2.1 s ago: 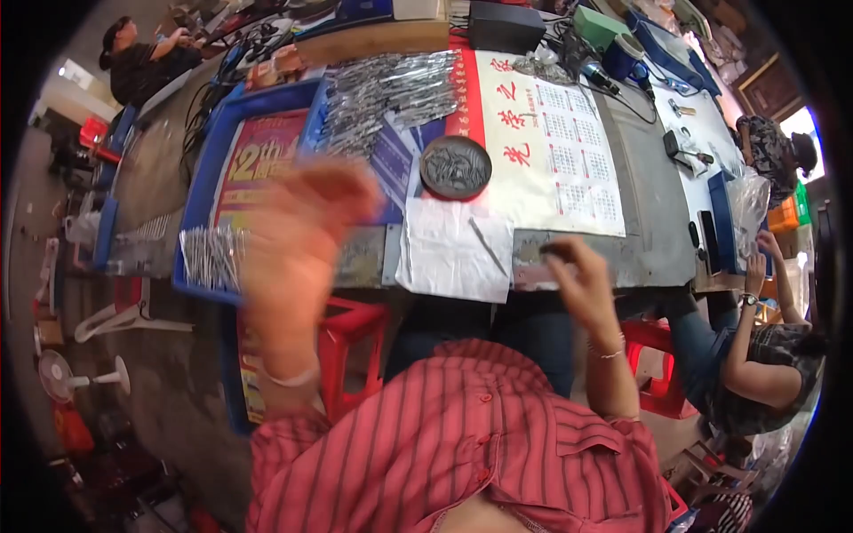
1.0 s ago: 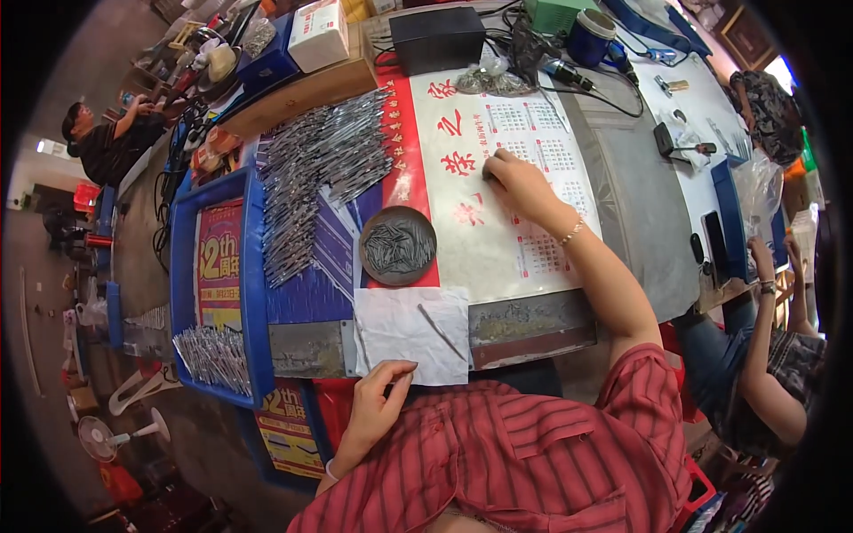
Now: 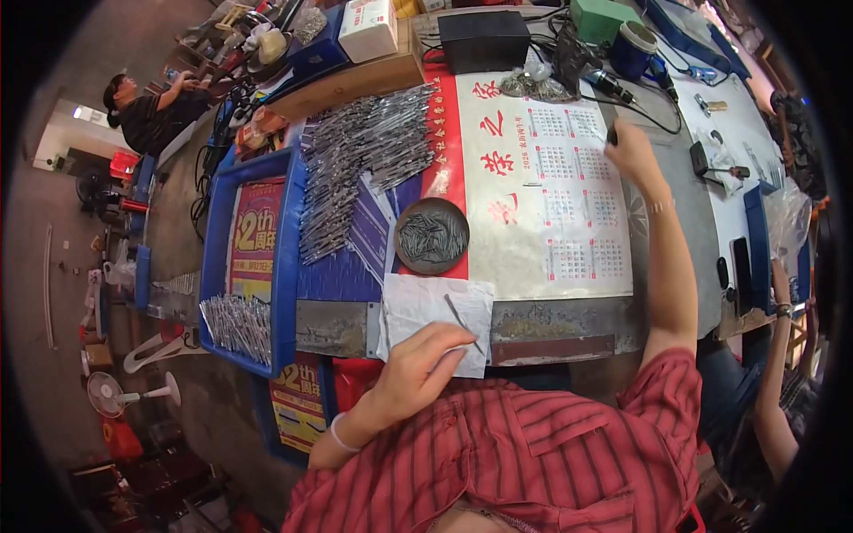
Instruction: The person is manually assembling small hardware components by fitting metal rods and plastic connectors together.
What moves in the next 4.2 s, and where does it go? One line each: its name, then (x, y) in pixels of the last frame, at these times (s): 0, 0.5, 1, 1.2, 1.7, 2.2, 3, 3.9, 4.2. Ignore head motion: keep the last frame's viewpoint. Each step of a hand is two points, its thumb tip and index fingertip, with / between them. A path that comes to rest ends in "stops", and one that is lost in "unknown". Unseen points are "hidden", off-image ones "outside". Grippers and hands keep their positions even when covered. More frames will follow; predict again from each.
slim silver metal rod: hidden (557, 297) (538, 306) (526, 315) (516, 347) (462, 332) (432, 325) (432, 355) (443, 350)
small black pad: (612, 136) (593, 282) hidden hidden hidden (632, 198) hidden hidden hidden
left hand: (459, 351)/(469, 336) (549, 310)/(556, 278) (533, 322)/(542, 296) (522, 328)/(530, 304) (514, 353)/(512, 344) (458, 337)/(468, 329) (427, 330)/(436, 319) (431, 359)/(440, 351) (440, 356)/(450, 348)
right hand: (612, 146)/(616, 136) (581, 290)/(584, 269) (551, 303)/(550, 314) (540, 301)/(540, 315) (518, 329)/(526, 348) (635, 172)/(633, 197) (591, 55)/(600, 55) (531, 277)/(533, 271) (543, 237)/(543, 230)

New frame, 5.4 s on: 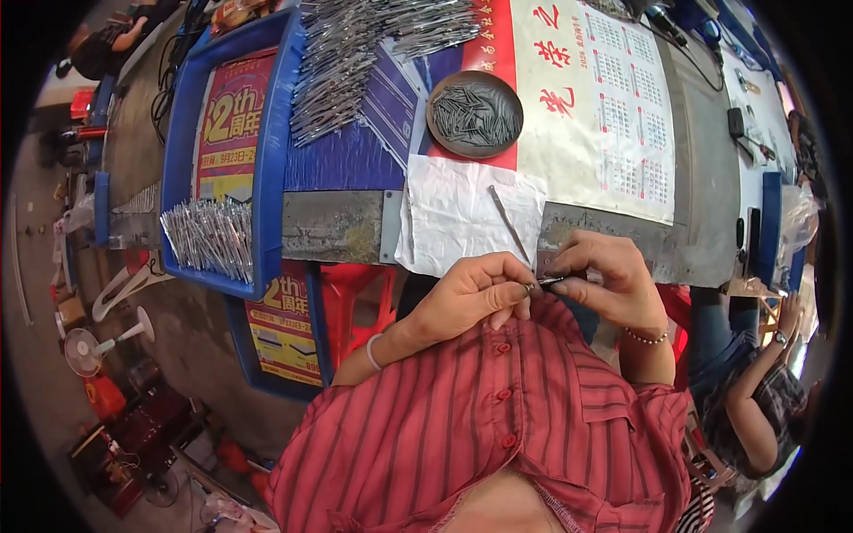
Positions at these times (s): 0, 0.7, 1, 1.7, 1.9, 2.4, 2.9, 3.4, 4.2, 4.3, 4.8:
slim silver metal rod: (530, 286) (531, 296) (533, 297) (542, 326) (540, 303) (462, 258) (383, 290) (352, 285) (312, 278) (308, 277) (422, 298)
small black pad: hidden hidden hidden hidden hidden (534, 288) (422, 294) hidden hidden hidden (462, 308)
small dark gray connector: (550, 280) (550, 288) (549, 292) (509, 266) (498, 259) (475, 245) (416, 287) hidden hidden hidden (461, 297)
left hand: (520, 287)/(533, 288) (520, 295)/(532, 295) (523, 300)/(534, 299) (541, 331)/(538, 322) (540, 309)/(540, 301) (460, 275)/(467, 250) (343, 292)/(362, 284) (375, 236)/(370, 236) (325, 242)/(331, 242) (312, 251)/(323, 251) (384, 296)/(413, 287)
right hand: (562, 289)/(558, 270) (563, 315)/(556, 296) (556, 302)/(557, 279) (551, 314)/(557, 322) (561, 284)/(555, 302) (544, 268)/(529, 273) (442, 299)/(433, 273) (472, 309)/(469, 297) (422, 322)/(425, 310) (427, 326)/(429, 314) (478, 288)/(472, 306)

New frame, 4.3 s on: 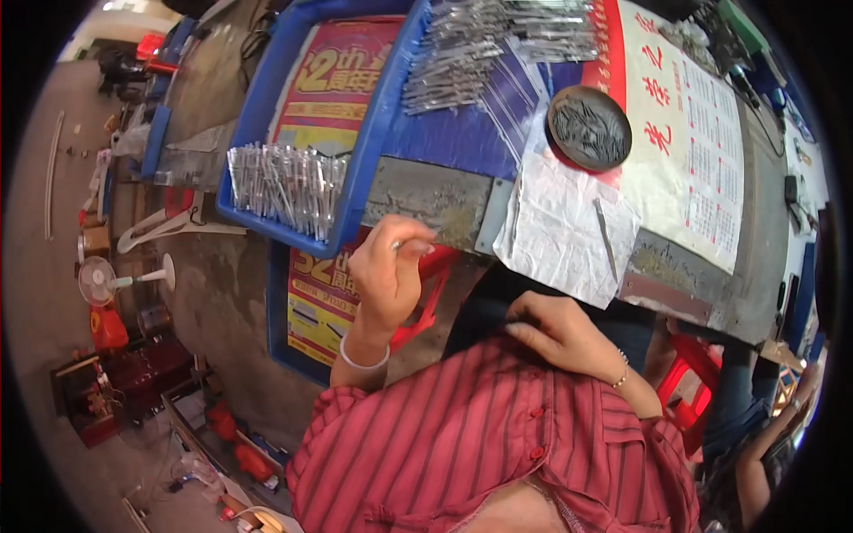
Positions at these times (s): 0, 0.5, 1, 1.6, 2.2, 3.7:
slim silver metal rod: (400, 244) (524, 294) (556, 311) (480, 239) (481, 227) hidden
small dark gray connector: hidden (567, 298) (571, 304) (491, 225) (490, 217) hidden
left hand: (413, 217)/(425, 220) (487, 283)/(519, 280) (540, 321)/(553, 304) (479, 247)/(480, 235) (480, 246)/(482, 231) (477, 236)/(478, 227)
right hand: (513, 327)/(517, 315) (581, 295)/(564, 313) (588, 314)/(582, 321) (530, 340)/(538, 332) (544, 335)/(543, 326) (551, 331)/(549, 320)

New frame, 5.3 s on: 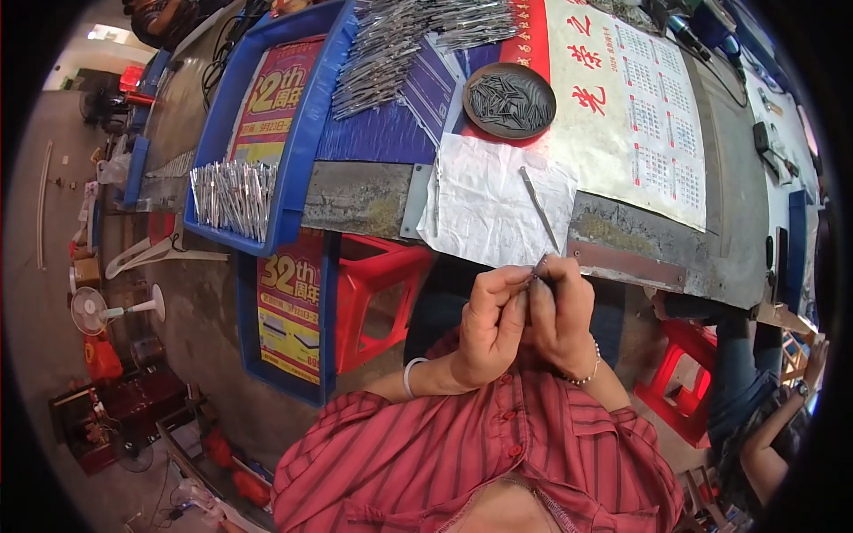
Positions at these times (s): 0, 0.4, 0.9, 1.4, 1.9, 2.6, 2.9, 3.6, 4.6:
slim silver metal rod: (532, 277) (528, 277) (526, 274) (529, 275) (531, 277) (523, 275) (482, 242) (477, 246) (463, 216)
small dark gray connector: hidden (541, 261) (535, 261) (537, 262) (538, 264) (505, 236) (492, 225) (485, 228) (469, 202)
left hand: (520, 297)/(520, 268) (519, 293)/(520, 263) (515, 294)/(514, 266) (516, 296)/(516, 272) (518, 299)/(521, 275) (516, 289)/(517, 268) (480, 258)/(484, 238) (472, 258)/(480, 245) (451, 229)/(468, 223)
right hand: (530, 281)/(540, 277) (526, 278)/(535, 272) (523, 275)/(532, 267) (527, 278)/(533, 270) (548, 273)/(537, 272) (540, 269)/(539, 268) (552, 230)/(557, 209) (561, 239)/(571, 214) (516, 109)/(516, 91)

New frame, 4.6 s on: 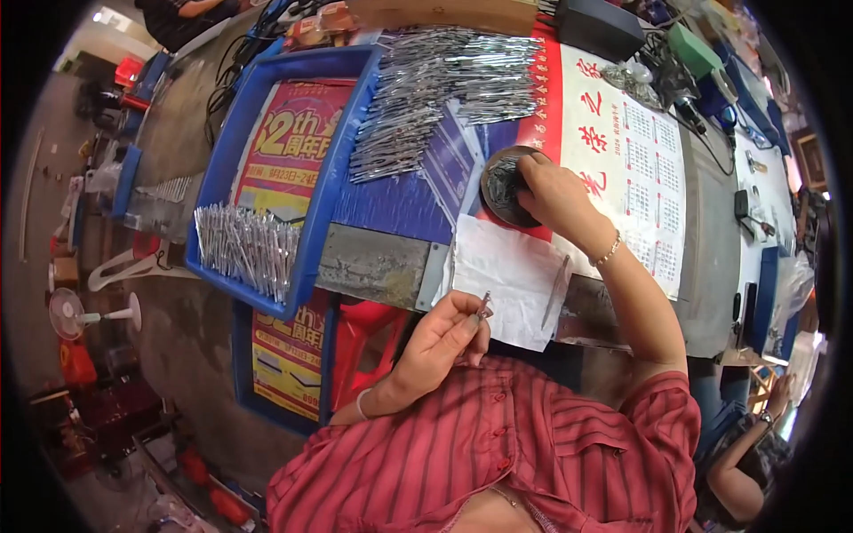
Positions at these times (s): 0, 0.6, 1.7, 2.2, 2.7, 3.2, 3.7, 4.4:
slim silver metal rod: (481, 308) (489, 291) hidden (285, 418) (519, 337) (517, 347) (508, 349) (515, 338)
small dark gray connector: (486, 296) (498, 280) hidden hidden hidden hidden hidden hidden
small dark gray connector: hidden hidden (554, 249) (551, 288) (540, 315) (538, 324) (521, 343) (525, 333)
left hand: (471, 320)/(484, 314) (483, 298)/(493, 297) outside (332, 431)/(322, 426) (504, 344)/(514, 342) (505, 350)/(515, 348) (504, 357)/(502, 343) (497, 348)/(505, 331)
right hand: (527, 192)/(529, 174) (541, 186)/(544, 179) (557, 259)/(554, 231) (561, 290)/(557, 270) (549, 310)/(544, 307) (548, 317)/(544, 316) (533, 336)/(533, 334) (539, 324)/(536, 325)

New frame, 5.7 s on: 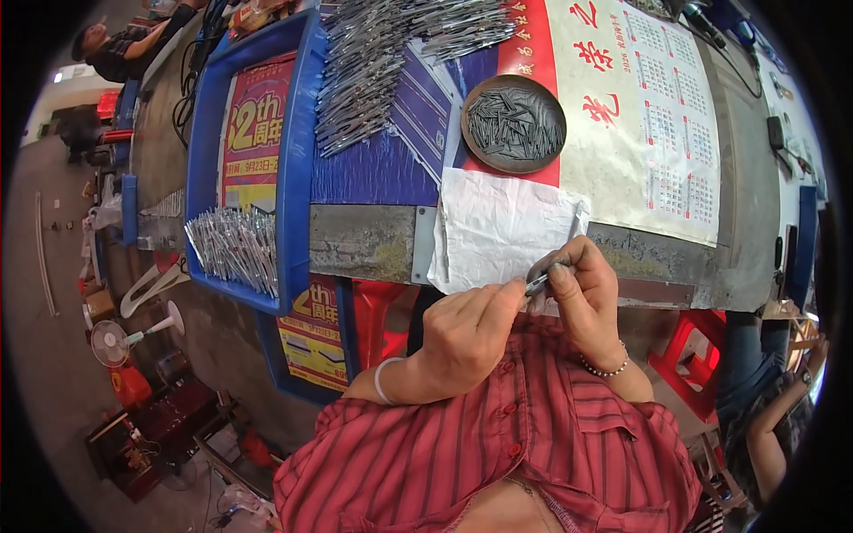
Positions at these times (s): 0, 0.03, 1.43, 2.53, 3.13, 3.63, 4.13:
slim silver metal rod: hidden hidden hidden hidden hidden (221, 248) (442, 324)
left hand: (513, 300)/(514, 285) (513, 300)/(514, 285) outside (315, 278)/(303, 269) (259, 249)/(254, 249) (226, 261)/(224, 260) (439, 326)/(442, 293)
right hand: (554, 268)/(550, 269) (554, 268)/(550, 269) (626, 271)/(625, 266) (485, 303)/(490, 302) (439, 330)/(444, 321) (540, 141)/(542, 124) (525, 114)/(520, 106)

